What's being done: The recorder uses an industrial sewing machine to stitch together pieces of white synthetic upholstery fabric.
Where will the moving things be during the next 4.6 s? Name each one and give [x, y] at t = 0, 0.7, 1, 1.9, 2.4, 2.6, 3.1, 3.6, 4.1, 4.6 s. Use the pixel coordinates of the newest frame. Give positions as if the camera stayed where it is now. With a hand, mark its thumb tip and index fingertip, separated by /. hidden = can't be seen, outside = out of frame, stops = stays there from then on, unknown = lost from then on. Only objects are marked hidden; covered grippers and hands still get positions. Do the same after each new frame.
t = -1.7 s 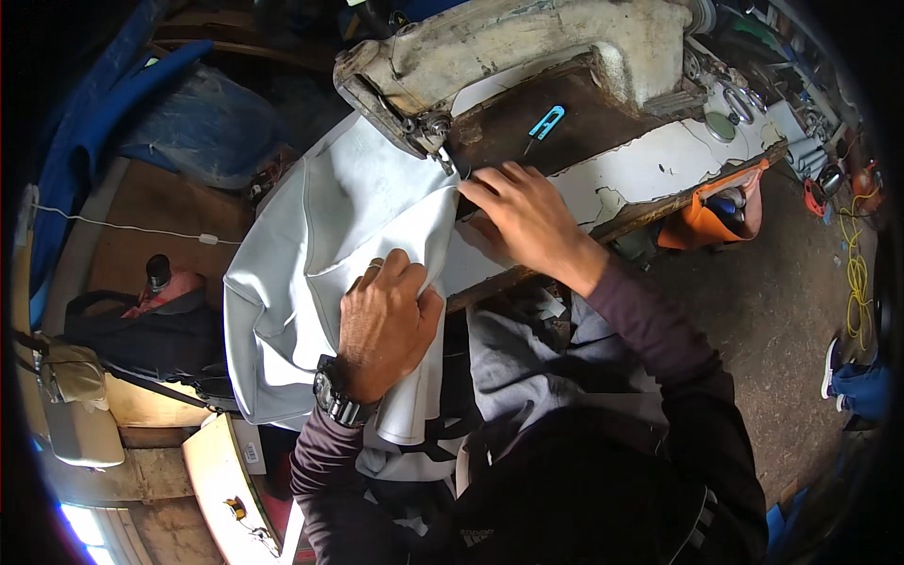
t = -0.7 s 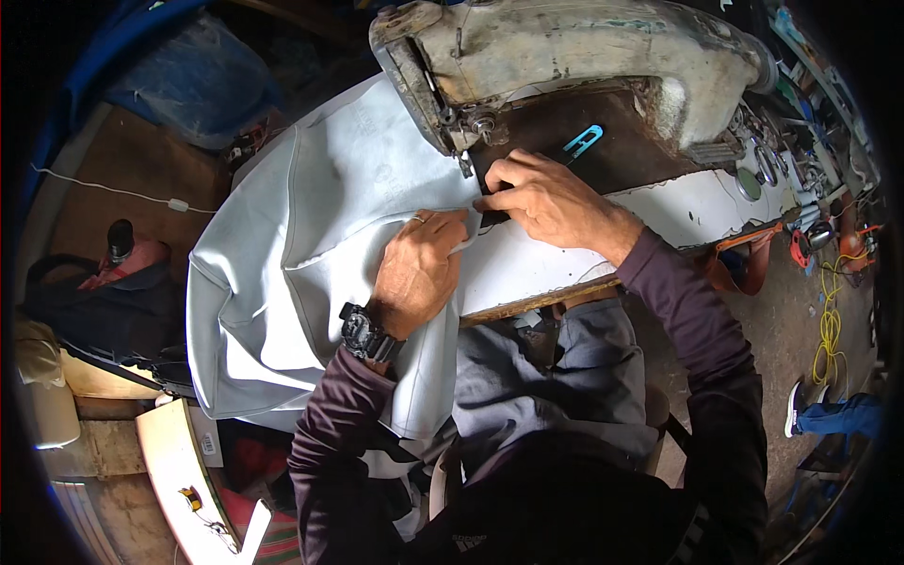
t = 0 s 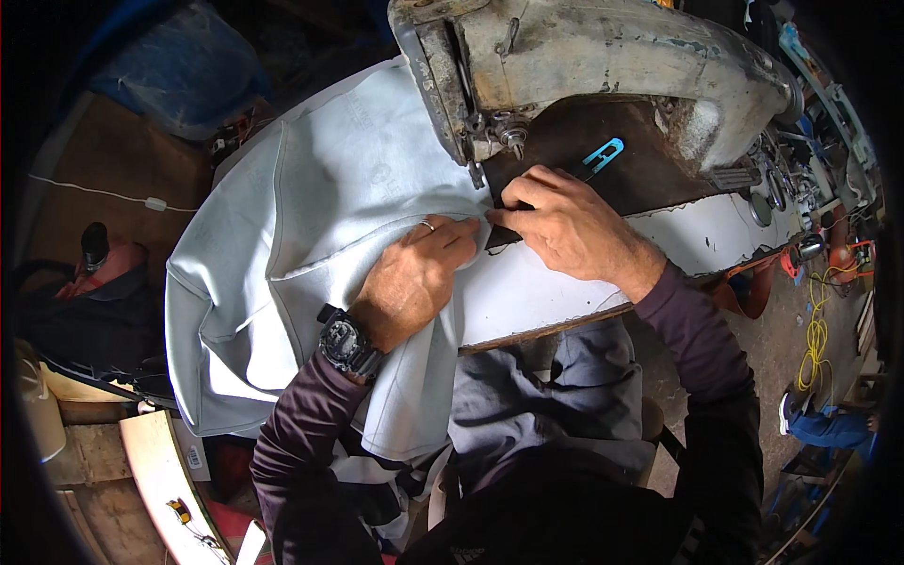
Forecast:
white and black upholstery fabric: [325, 261] [314, 253] [313, 248] [301, 251] [310, 242] [310, 246] [309, 246] [309, 290] [300, 356] [305, 343]
left hand: [448, 260]/[464, 249] [423, 217]/[446, 210] [425, 214]/[443, 207] [420, 216]/[446, 203] [431, 227]/[463, 205] [434, 227]/[464, 204] [439, 230]/[467, 203] [425, 247]/[423, 201] [402, 472]/[313, 421] [414, 432]/[428, 402]
right hand: [527, 232]/[502, 219] [523, 226]/[526, 223] [599, 205]/[600, 198] [801, 102]/[792, 90] [805, 67]/[786, 54] [776, 49]/[764, 49] [769, 52]/[764, 53] [760, 227]/[750, 211] [493, 396]/[496, 389] [442, 397]/[430, 367]

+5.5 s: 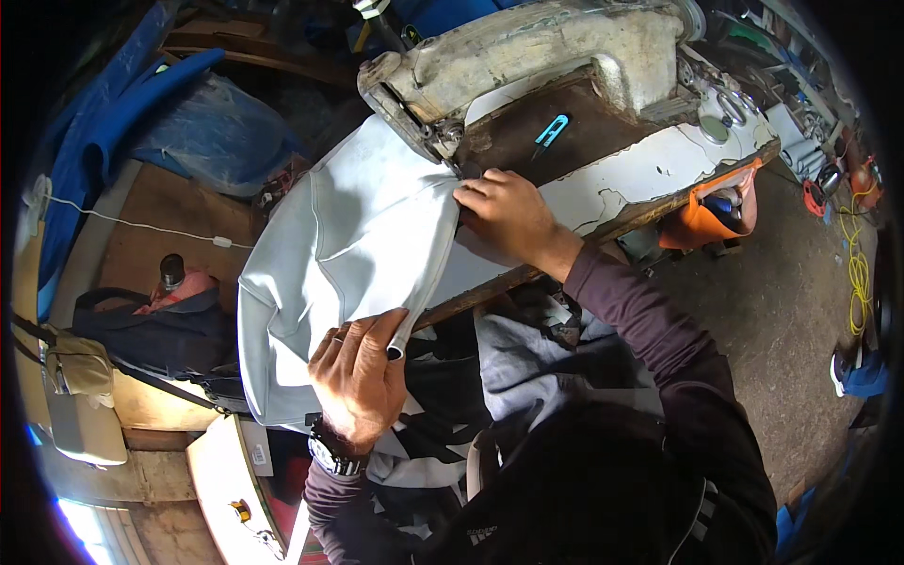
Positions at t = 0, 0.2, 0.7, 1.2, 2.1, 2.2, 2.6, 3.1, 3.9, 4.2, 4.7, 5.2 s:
white and black upholstery fabric: [346, 261] [353, 256] [359, 271] [360, 242] [365, 247] [365, 247] [365, 243] [365, 239] [374, 225] [374, 222] [361, 282] [379, 253]
left hand: [390, 332]/[389, 310] [402, 364]/[419, 325] [438, 194]/[444, 184] [446, 207]/[457, 194] [445, 212]/[459, 193] [445, 213]/[459, 193] [439, 214]/[459, 191] [446, 212]/[458, 192] [439, 203]/[458, 180] [440, 199]/[458, 180] [392, 226]/[384, 199] [290, 293]/[287, 291]
right hand: [471, 215]/[464, 194] [472, 225]/[462, 209] [487, 237]/[485, 233] [516, 218]/[503, 216] [516, 217]/[502, 214] [515, 217]/[501, 213] [518, 220]/[501, 213] [519, 219]/[501, 212] [516, 225]/[497, 214] [512, 225]/[494, 212] [510, 206]/[486, 198] [503, 210]/[489, 203]

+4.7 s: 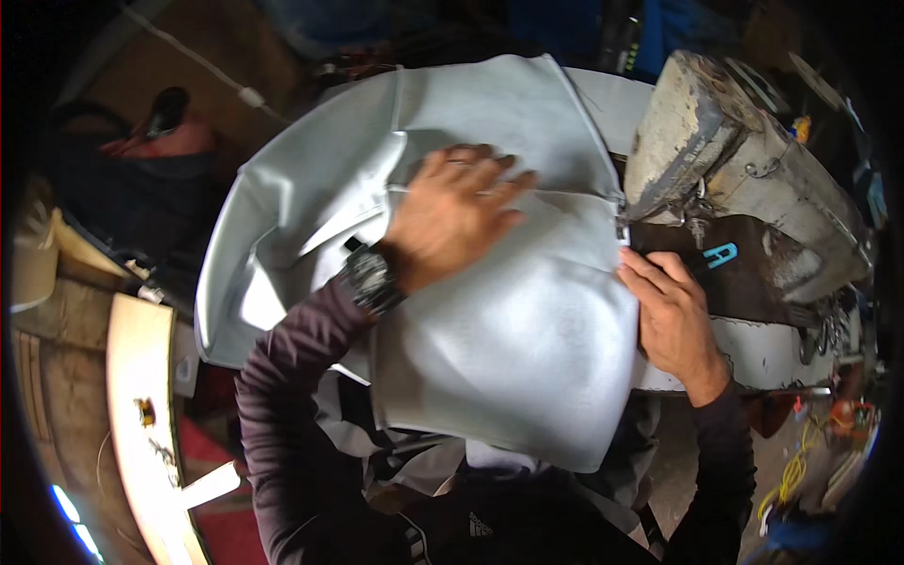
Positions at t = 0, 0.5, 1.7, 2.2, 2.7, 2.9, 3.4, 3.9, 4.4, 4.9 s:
white and black upholstery fabric: [424, 268] [454, 230] [446, 312] [436, 307] [434, 353] [431, 352] [430, 349] [433, 340] [452, 329] [441, 284]
left hand: [497, 215]/[511, 178] [304, 200]/[301, 194] [495, 420]/[527, 417] [507, 421]/[532, 418] [526, 419]/[546, 426] [523, 418]/[541, 423] [532, 425]/[547, 431] [530, 423]/[546, 427] [523, 414]/[559, 410] [516, 428]/[551, 414]
right hand: [643, 298]/[628, 270] [632, 293]/[624, 275] [601, 339]/[600, 329] [603, 344]/[598, 330] [585, 421]/[583, 417] [578, 429]/[579, 422] [574, 432]/[575, 424] [566, 437]/[568, 427] [564, 478]/[583, 464] [620, 294]/[615, 269]

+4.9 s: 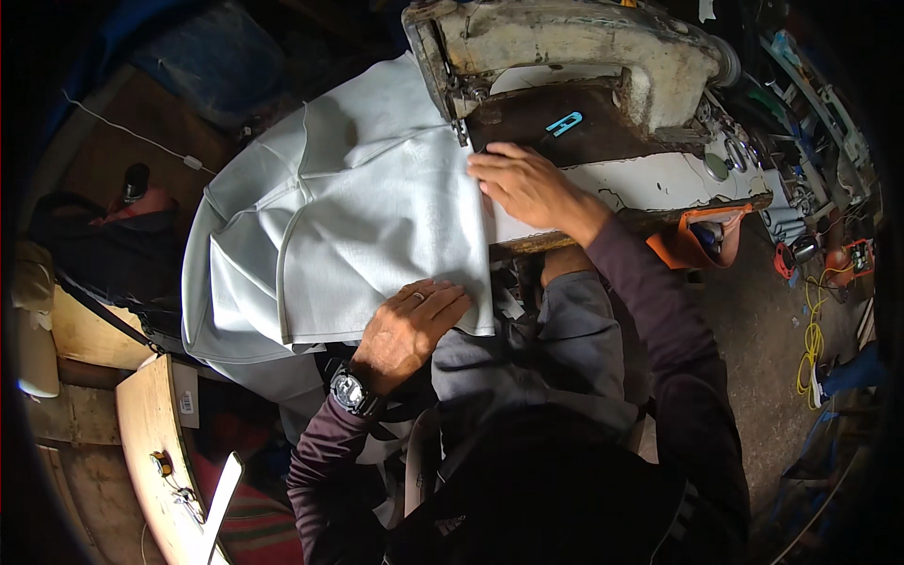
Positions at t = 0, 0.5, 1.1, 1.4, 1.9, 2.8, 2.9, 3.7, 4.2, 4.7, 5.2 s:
white and black upholstery fabric: [339, 223] [344, 205] [345, 198] [346, 195] [344, 190] [333, 193] [337, 189] [333, 206] [334, 204] [339, 191] [340, 185]
left hand: [442, 323]/[464, 297] [463, 305]/[471, 281] [453, 205]/[460, 189] [450, 199]/[460, 183] [449, 177]/[456, 162] [442, 148]/[444, 138] [439, 158]/[443, 147] [463, 238]/[464, 198] [436, 261]/[459, 233] [437, 257]/[460, 231] [427, 232]/[455, 209]
right hand: [485, 188]/[476, 175] [495, 262]/[487, 235] [495, 270]/[488, 244] [496, 263]/[486, 240] [496, 233]/[487, 214] [488, 188]/[479, 181] [485, 189]/[476, 181] [488, 217]/[480, 202] [498, 256]/[491, 244] [499, 263]/[492, 243] [479, 254]/[487, 218]

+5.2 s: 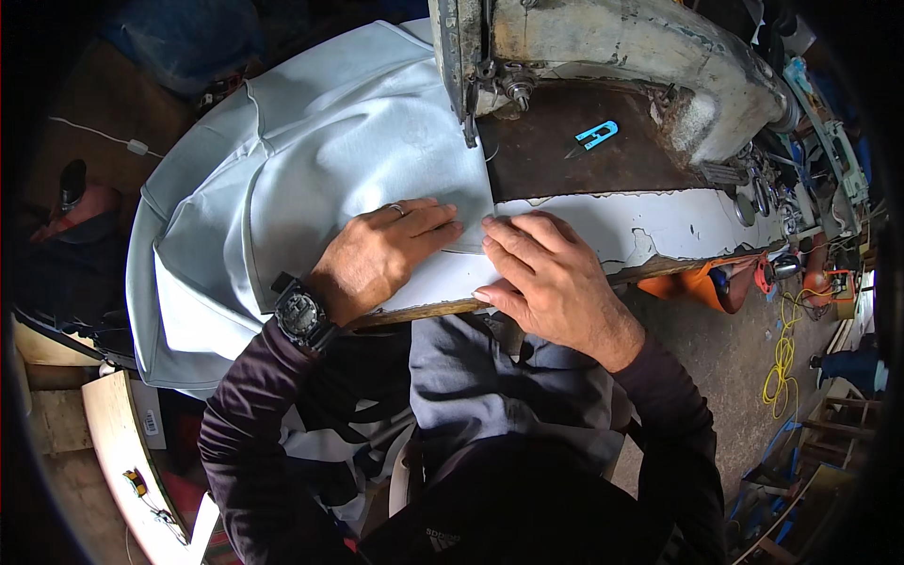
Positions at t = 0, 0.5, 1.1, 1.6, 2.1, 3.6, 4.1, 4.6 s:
white and black upholstery fabric: [304, 191] [299, 184] [286, 177] [283, 177] [263, 179] [264, 217] [268, 240] [263, 252]
left hand: [415, 254]/[453, 228] [418, 220]/[449, 199] [415, 197]/[445, 172] [410, 170]/[444, 146] [415, 143]/[444, 131] [371, 325]/[404, 300] [416, 326]/[415, 287] [395, 329]/[420, 297]
right hand: [482, 293]/[495, 247] [472, 275]/[495, 215] [468, 243]/[489, 184] [466, 211]/[490, 159] [795, 48]/[791, 53] [645, 158]/[629, 142] [520, 207]/[531, 200] [452, 267]/[472, 248]

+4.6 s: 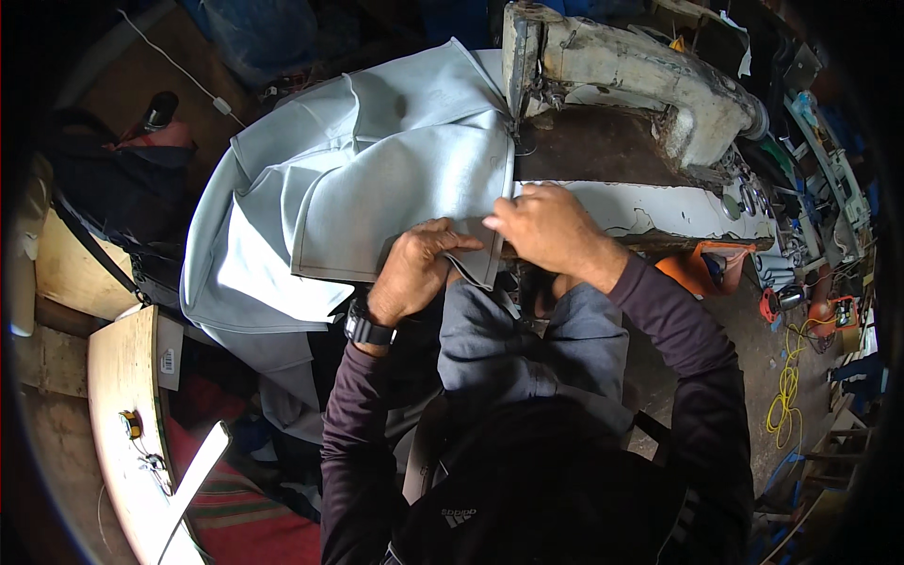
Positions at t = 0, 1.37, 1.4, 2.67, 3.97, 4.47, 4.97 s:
white and black upholstery fabric: [353, 191] [383, 215] [384, 215] [226, 195] [456, 92] [496, 123] [462, 179]
left hand: [448, 271]/[473, 244] [307, 373]/[305, 333] [307, 374]/[306, 330] unknown
right hand: [499, 227]/[514, 216] [520, 279]/[519, 271] [524, 278]/[522, 273] outside unknown

